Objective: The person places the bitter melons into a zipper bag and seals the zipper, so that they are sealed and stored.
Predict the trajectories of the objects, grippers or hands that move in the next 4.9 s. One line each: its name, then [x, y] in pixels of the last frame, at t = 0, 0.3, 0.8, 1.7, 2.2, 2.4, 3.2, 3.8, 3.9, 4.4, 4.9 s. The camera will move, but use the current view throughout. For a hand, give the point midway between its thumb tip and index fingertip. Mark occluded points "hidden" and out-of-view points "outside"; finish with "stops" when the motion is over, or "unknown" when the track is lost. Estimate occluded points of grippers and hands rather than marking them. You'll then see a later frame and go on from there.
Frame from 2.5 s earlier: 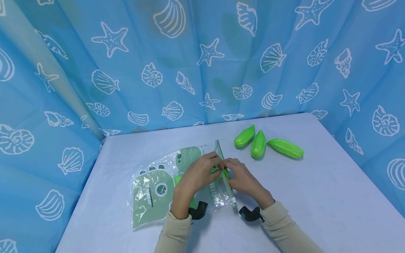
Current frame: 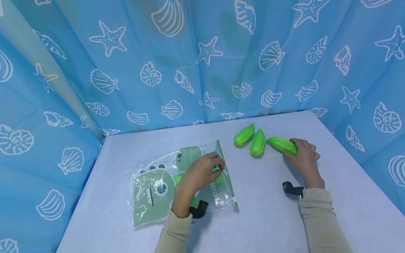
green bitter melon: [283, 145] [284, 145] [281, 143] [265, 146] [256, 147] [254, 148] [246, 153] [238, 160] [236, 160] [229, 166] [228, 167]
right hand: [287, 145] [288, 146] [284, 143] [269, 145] [261, 147] unknown

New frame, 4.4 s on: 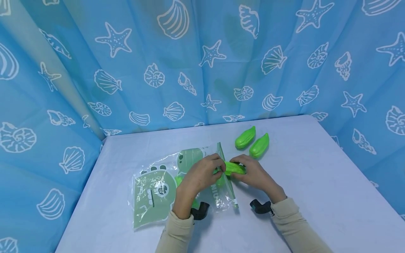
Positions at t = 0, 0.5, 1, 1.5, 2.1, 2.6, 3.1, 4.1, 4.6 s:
green bitter melon: [259, 146] [259, 146] [259, 146] [259, 146] [259, 146] [259, 146] [261, 144] [272, 137] [259, 143]
right hand: [232, 166] [229, 167] [226, 165] [227, 165] [229, 168] [250, 149] [262, 144] [274, 142] [264, 144]

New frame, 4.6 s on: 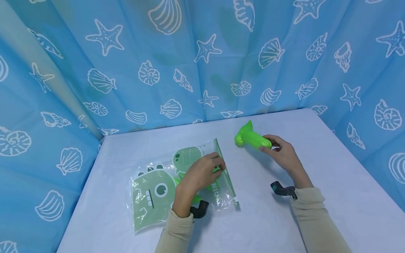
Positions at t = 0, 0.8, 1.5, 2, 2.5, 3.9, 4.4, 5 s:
green bitter melon: [256, 140] [242, 159] [232, 168] [229, 169] [227, 169] hidden hidden hidden
right hand: [262, 141] [251, 157] [240, 166] [235, 167] [231, 167] [242, 150] [246, 140] [249, 136]

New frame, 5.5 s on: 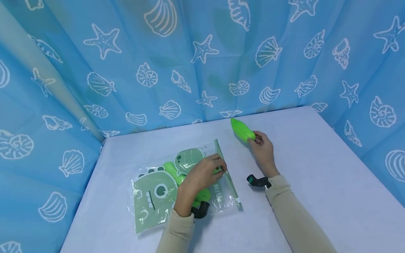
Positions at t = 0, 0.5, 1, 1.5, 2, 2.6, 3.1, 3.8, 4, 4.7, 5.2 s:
clear zipper bag with green dinosaur print: [182, 186] [182, 186] [181, 186] [181, 186] [180, 187] [181, 187] [180, 187] [180, 188] [181, 188] [181, 187] [192, 186]
green bitter melon: [242, 131] [244, 144] [238, 156] [233, 161] [229, 166] [227, 168] [223, 168] [217, 170] [217, 169] [216, 169] [220, 173]
right hand: [251, 135] [257, 143] [252, 152] [246, 156] [239, 160] [233, 163] [227, 166] [223, 166] [224, 167] [230, 156] [235, 147]

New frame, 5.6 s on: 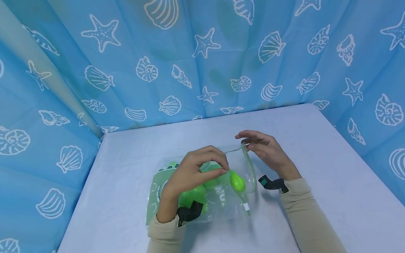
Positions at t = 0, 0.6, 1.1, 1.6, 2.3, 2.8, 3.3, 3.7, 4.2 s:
clear zipper bag with green dinosaur print: [201, 187] [222, 183] [216, 183] [216, 179] [237, 168] [231, 159] [229, 160] [225, 163] [227, 170]
green bitter melon: [233, 180] [237, 186] [228, 188] [218, 180] [236, 170] [210, 160] [207, 161] [207, 163] [204, 167]
left hand: [228, 169] [197, 163] [189, 156] [174, 146] [196, 167] [171, 141] [169, 137] [169, 137] [174, 138]
right hand: [245, 140] [251, 146] [253, 150] [275, 143] [296, 129] [297, 125] [288, 121] [233, 141] [191, 140]

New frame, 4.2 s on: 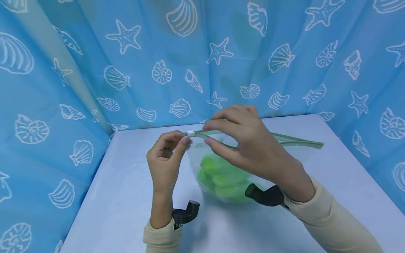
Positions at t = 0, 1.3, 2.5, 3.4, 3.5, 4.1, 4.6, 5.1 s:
right hand: [209, 137] [217, 139] [243, 141] [259, 143] [262, 144] [275, 148] [286, 149] [298, 151]

